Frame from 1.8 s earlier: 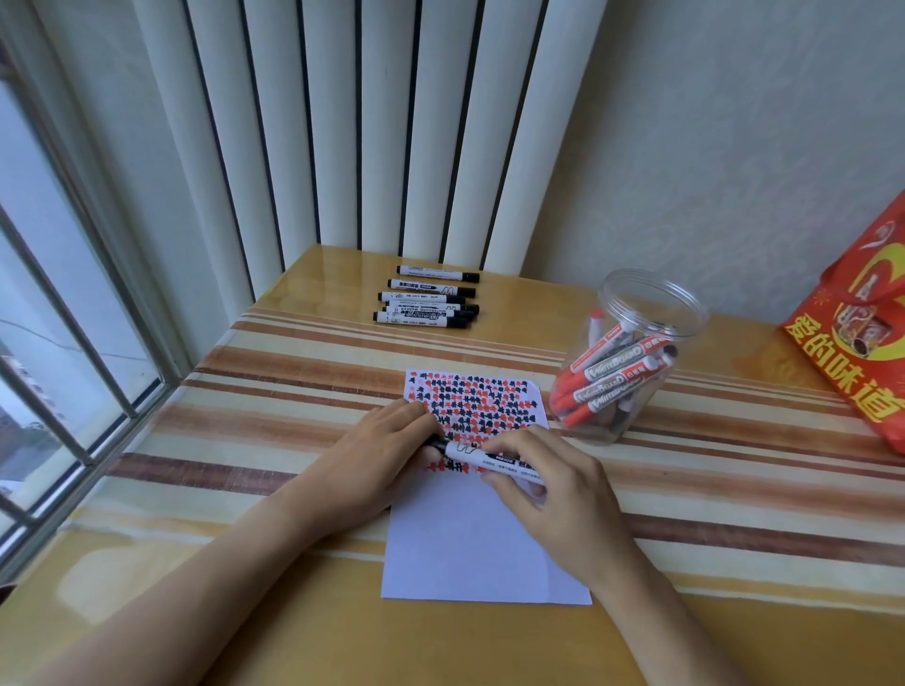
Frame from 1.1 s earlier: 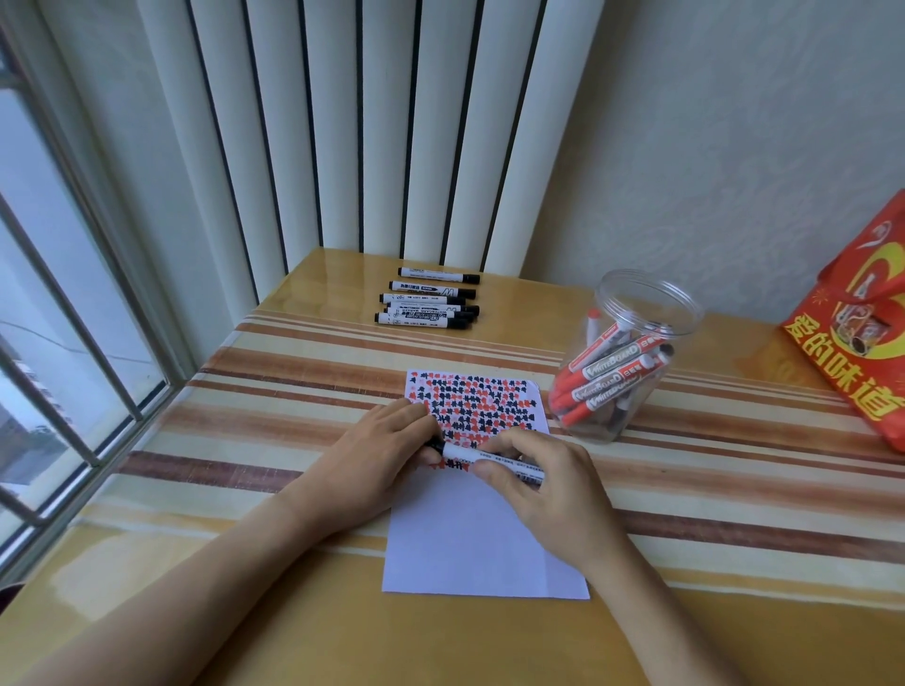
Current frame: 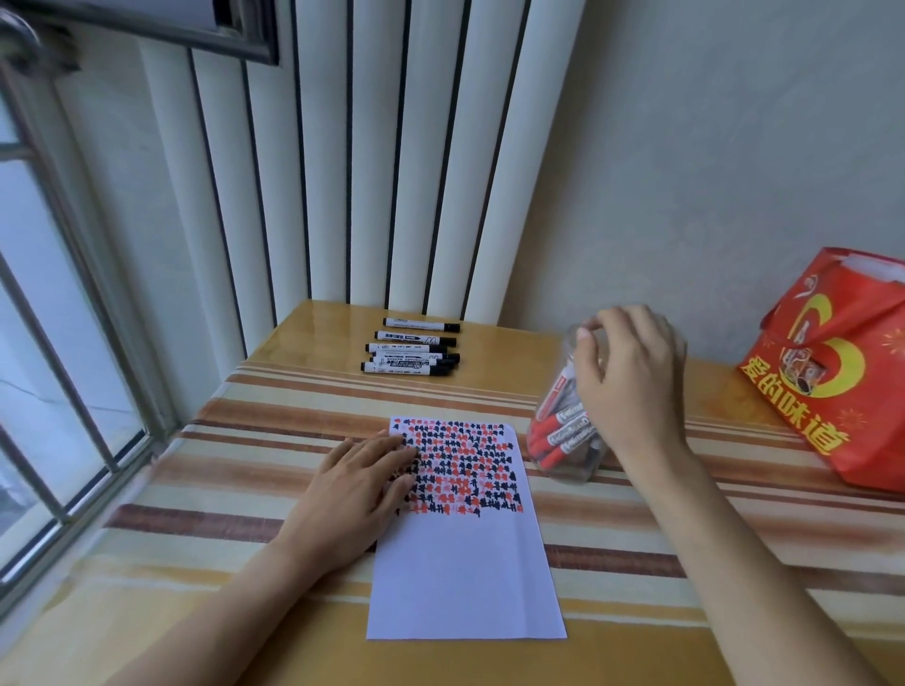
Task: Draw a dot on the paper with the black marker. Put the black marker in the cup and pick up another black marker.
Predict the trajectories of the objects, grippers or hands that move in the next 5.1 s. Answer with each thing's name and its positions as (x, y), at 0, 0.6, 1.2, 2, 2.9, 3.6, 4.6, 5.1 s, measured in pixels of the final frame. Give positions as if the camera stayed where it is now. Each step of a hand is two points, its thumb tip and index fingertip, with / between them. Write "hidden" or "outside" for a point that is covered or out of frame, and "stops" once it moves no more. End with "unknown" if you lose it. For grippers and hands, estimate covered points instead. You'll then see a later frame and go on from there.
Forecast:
black whiteboard marker: (406, 369) (401, 367) (416, 404) (466, 481) (500, 482) (534, 433) (536, 493) (540, 492)
black marker cap: (441, 371) (448, 395) (456, 419) (420, 481) (408, 463) (416, 475) stops
left hand: (407, 473)/(417, 445) (408, 476)/(416, 444) (410, 466)/(416, 440) (430, 485)/(421, 487) (422, 466)/(420, 467) (416, 502)/(409, 437) (398, 484)/(405, 436) (399, 485)/(405, 435)
right hand: (592, 331)/(594, 339) (430, 362)/(421, 350) (446, 408)/(444, 410) (485, 476)/(485, 478) (483, 475)/(502, 493) (509, 459)/(497, 433) (493, 493)/(503, 505) (498, 495)/(506, 504)

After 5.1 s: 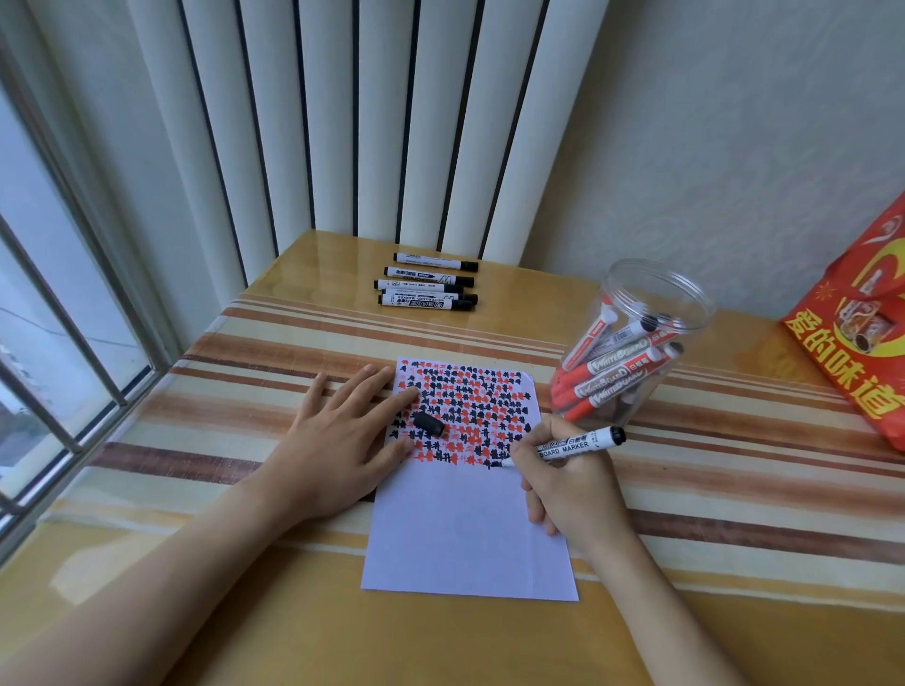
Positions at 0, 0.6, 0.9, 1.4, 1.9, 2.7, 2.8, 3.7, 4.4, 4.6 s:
black whiteboard marker: (566, 447) (564, 449) (572, 449) (547, 462) (497, 442) (485, 454) (489, 445) hidden hidden hidden
black marker cap: (428, 423) (428, 423) (428, 423) (449, 437) (437, 431) (428, 441) (432, 438) hidden hidden hidden
left hand: (409, 433)/(416, 380) (408, 430)/(415, 380) (421, 432)/(438, 388) (447, 438)/(459, 427) (441, 441)/(448, 420) (427, 445)/(442, 431) (436, 447)/(446, 420) (410, 419)/(426, 385) stops
right hand: (517, 448)/(525, 458) (516, 446)/(523, 457) (519, 446)/(529, 458) (506, 445)/(495, 441) (524, 429)/(517, 438) (483, 456)/(491, 456) (504, 437)/(509, 431) (657, 257)/(650, 273) (457, 305)/(445, 285) (459, 311)/(448, 303)

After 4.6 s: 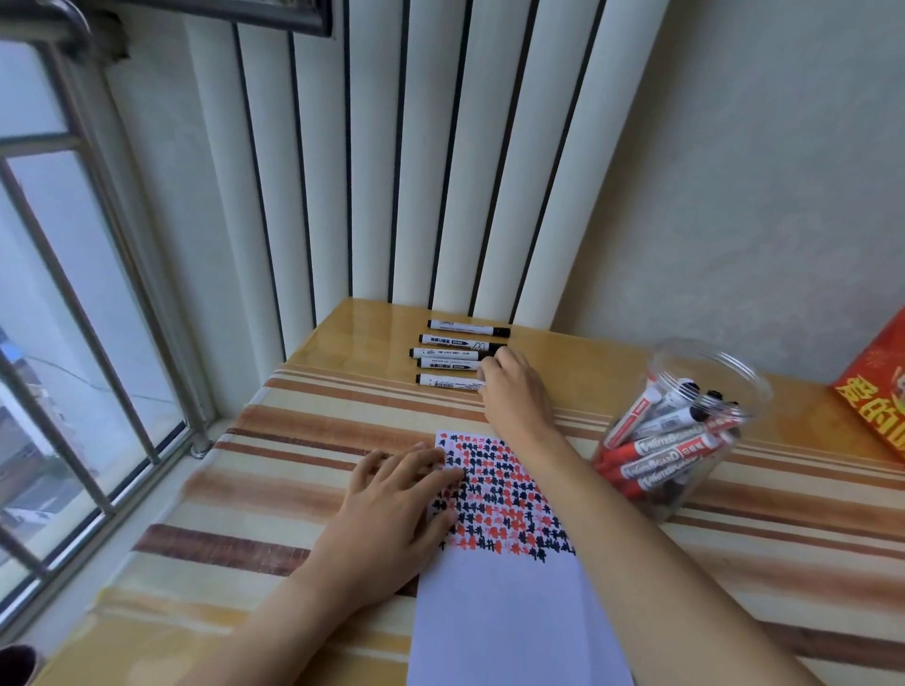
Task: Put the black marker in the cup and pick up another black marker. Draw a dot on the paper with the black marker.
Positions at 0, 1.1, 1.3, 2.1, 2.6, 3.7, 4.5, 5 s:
black whiteboard marker: (460, 383) (517, 557) (509, 560) (536, 541) (553, 531) (627, 493) (618, 525) (622, 523)
left hand: (453, 506)/(464, 465) (506, 537)/(488, 558) (504, 535)/(481, 559) (503, 530)/(474, 552) (491, 487)/(470, 486) (454, 528)/(455, 461) stops
right hand: (493, 380)/(483, 372) (493, 556)/(504, 553) (488, 557)/(505, 556) (486, 555)/(511, 556) (533, 530)/(544, 531) (574, 505)/(565, 477) (563, 525)/(575, 537) (562, 528)/(573, 538)

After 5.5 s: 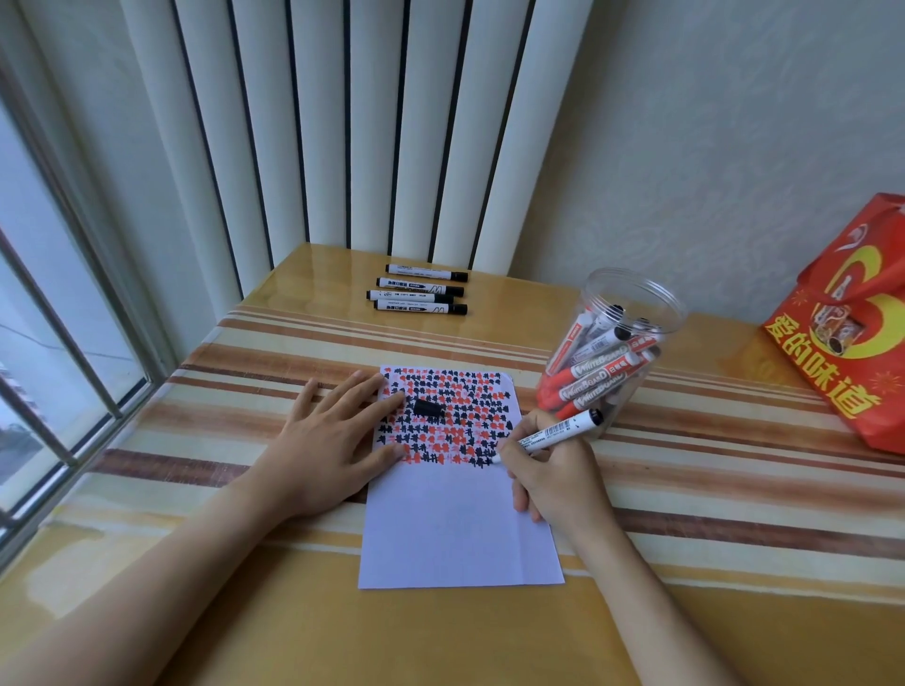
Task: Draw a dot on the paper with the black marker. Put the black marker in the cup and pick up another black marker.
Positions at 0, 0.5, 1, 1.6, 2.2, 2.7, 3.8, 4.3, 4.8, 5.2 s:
black whiteboard marker: (553, 434) (557, 430) (545, 439) (506, 447) (488, 443) (479, 450) (679, 259) hidden hidden hidden
black marker cap: (427, 407) (427, 407) (427, 412) (438, 435) (424, 432) (423, 439) (591, 265) hidden hidden hidden
black marker cap: (457, 308) (457, 308) (457, 308) (457, 308) (457, 308) (457, 308) (457, 308) (457, 308) (446, 339) (435, 370)
left hand: (399, 440)/(406, 386) (402, 441)/(404, 381) (426, 419)/(438, 405) (431, 443)/(442, 429) (410, 432)/(434, 421) (426, 438)/(424, 436) (396, 418)/(404, 384) stops
right hand: (506, 442)/(514, 451) (510, 448)/(519, 454) (492, 434)/(509, 438) (489, 440)/(485, 433) (494, 446)/(493, 439) (473, 465)/(476, 443) (718, 260)/(737, 241) (607, 288)/(609, 310) (460, 315)/(446, 305) (455, 318)/(447, 301)

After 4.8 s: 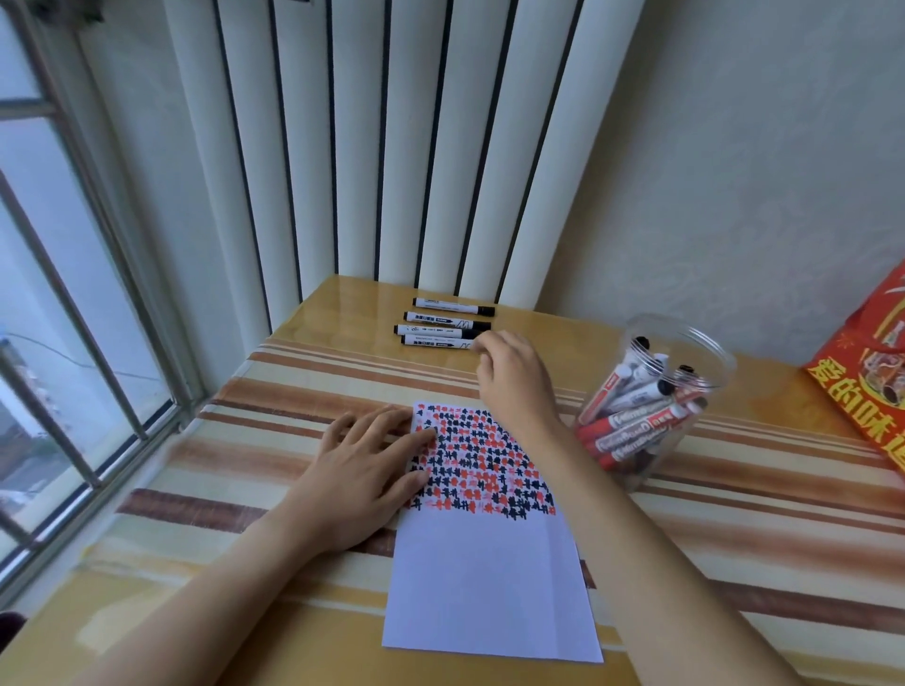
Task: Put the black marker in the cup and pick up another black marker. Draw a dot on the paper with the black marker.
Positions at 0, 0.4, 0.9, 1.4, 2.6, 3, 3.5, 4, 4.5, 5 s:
black whiteboard marker: (443, 341) (443, 351) (510, 445) (504, 499) hidden (514, 483) (555, 491) (592, 465) (608, 483) (604, 482)
black marker cap: (479, 388) (467, 421) (451, 467) (447, 491) hidden (423, 476) (424, 460) stops
left hand: (423, 466)/(434, 425) (423, 466)/(434, 424) (447, 478)/(456, 446) (450, 487)/(441, 503) (462, 500)/(446, 518) (431, 475)/(428, 481) (430, 473)/(425, 412) (434, 487)/(429, 416) (430, 483)/(428, 414) (432, 486)/(429, 422)
right hand: (491, 354)/(476, 343) (484, 355)/(475, 337) (473, 461)/(477, 460) (530, 493)/(531, 501) (453, 521)/(475, 519) (510, 479)/(535, 496) (577, 461)/(555, 436) (551, 473)/(536, 483) (548, 489)/(558, 501) (546, 492)/(555, 506)

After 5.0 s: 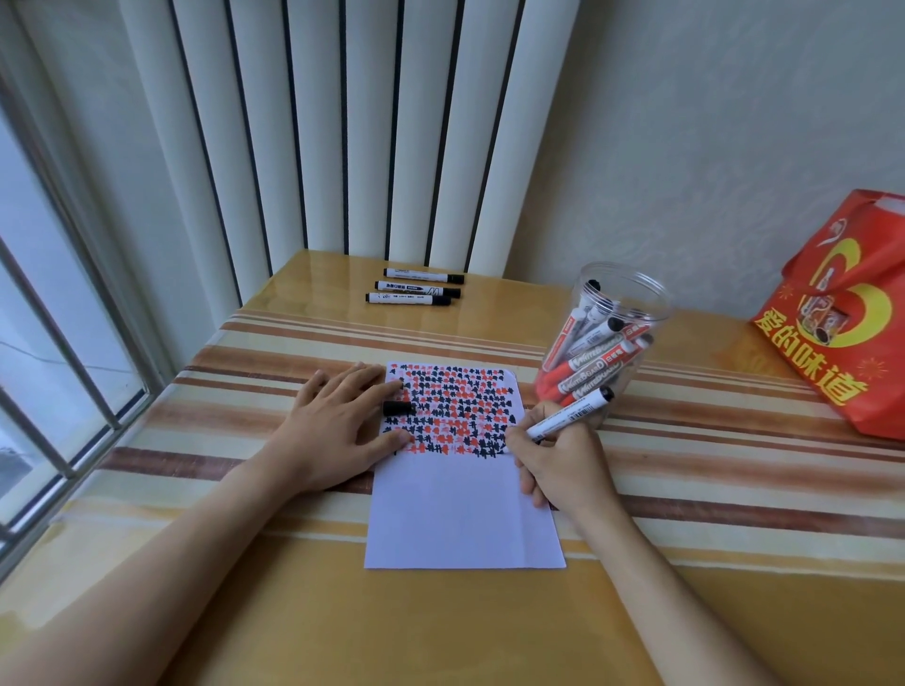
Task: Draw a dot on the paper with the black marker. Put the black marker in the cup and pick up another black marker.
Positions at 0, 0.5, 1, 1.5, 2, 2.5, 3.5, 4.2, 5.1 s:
black whiteboard marker: (564, 417) (566, 416) (563, 416) (548, 419) (494, 433) (467, 430) (476, 430) (646, 289) hidden
black marker cap: (399, 409) (399, 409) (399, 409) (411, 412) (426, 427) (412, 410) (420, 418) hidden hidden
left hand: (405, 428)/(401, 377) (404, 427)/(402, 377) (406, 425)/(403, 376) (408, 421)/(422, 404) (428, 433)/(442, 424) (416, 416)/(424, 401) (422, 415)/(417, 422) (390, 405)/(395, 389) (401, 407)/(401, 361)
right hand: (512, 431)/(521, 443) (513, 429)/(522, 440) (512, 431)/(522, 441) (517, 409)/(507, 415) (467, 430)/(472, 429) (486, 428)/(485, 433) (467, 424)/(475, 425) (669, 257)/(661, 262) (431, 307)/(420, 293)

